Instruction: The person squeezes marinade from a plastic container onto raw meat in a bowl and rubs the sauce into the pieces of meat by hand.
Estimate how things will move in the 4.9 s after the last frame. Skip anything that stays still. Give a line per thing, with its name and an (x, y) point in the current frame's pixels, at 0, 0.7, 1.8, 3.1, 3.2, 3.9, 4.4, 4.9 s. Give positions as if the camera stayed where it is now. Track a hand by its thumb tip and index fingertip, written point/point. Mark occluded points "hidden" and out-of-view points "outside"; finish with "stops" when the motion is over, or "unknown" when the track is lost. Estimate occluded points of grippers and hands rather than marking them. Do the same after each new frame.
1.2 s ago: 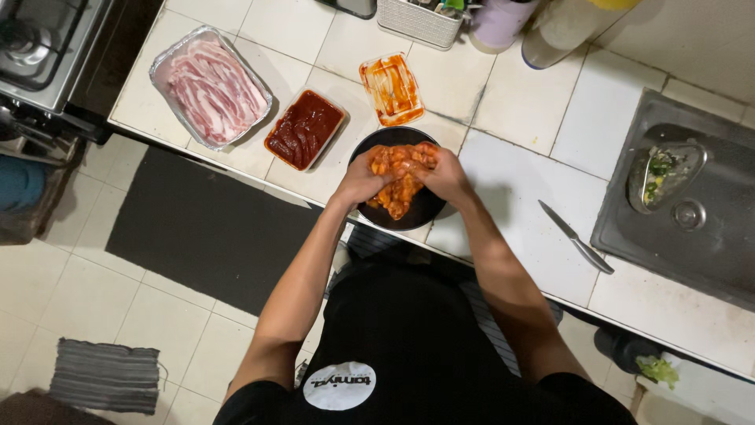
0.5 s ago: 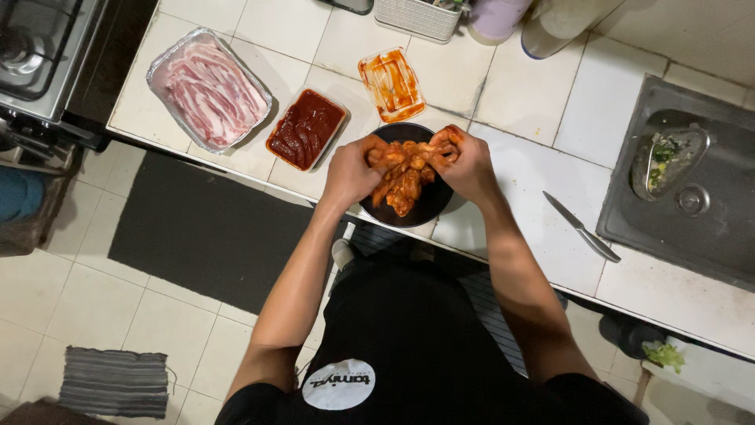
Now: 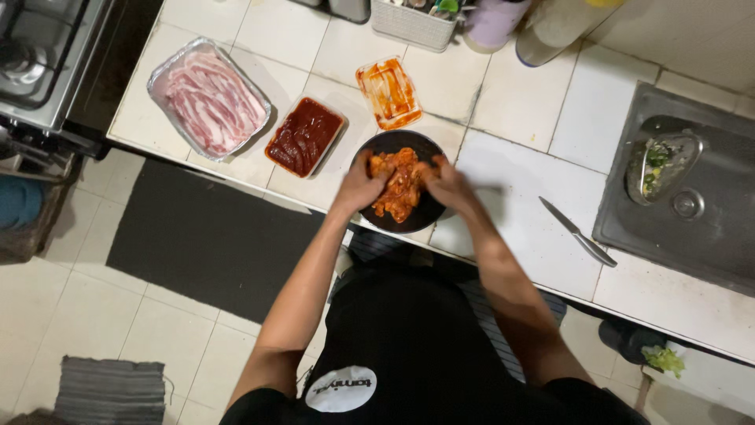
marinated orange-red meat pieces: (399, 183) (396, 177) (400, 183) (400, 172) (396, 176) (393, 169) (416, 173) (404, 176)
left hand: (390, 166)/(374, 151) (389, 177)/(391, 145) (392, 169)/(397, 150) (384, 175)/(385, 150) (381, 174)/(376, 156) (382, 193)/(376, 165) (401, 194)/(399, 155) (391, 168)/(385, 151)
right hand: (417, 163)/(435, 156) (403, 182)/(399, 156) (414, 179)/(431, 160) (417, 174)/(422, 154) (410, 198)/(418, 157) (405, 172)/(410, 159) (423, 172)/(427, 150) (422, 176)/(422, 157)

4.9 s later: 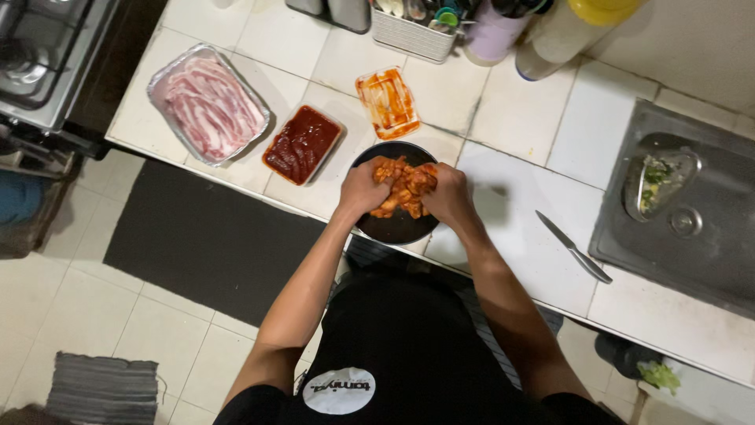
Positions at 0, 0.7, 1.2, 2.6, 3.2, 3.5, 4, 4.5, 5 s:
left hand: (392, 178)/(387, 161) (387, 166)/(388, 154) (392, 172)/(382, 164) (402, 216)/(390, 171) (399, 203)/(395, 180) (393, 195)/(394, 177) (404, 203)/(389, 165) (394, 186)/(396, 174) (394, 183)/(393, 170)
right hand: (423, 187)/(423, 169) (416, 199)/(421, 172) (415, 189)/(423, 174) (399, 198)/(405, 174) (415, 190)/(414, 182) (428, 202)/(422, 192) (404, 190)/(410, 171) (414, 193)/(415, 166) (441, 177)/(427, 166)

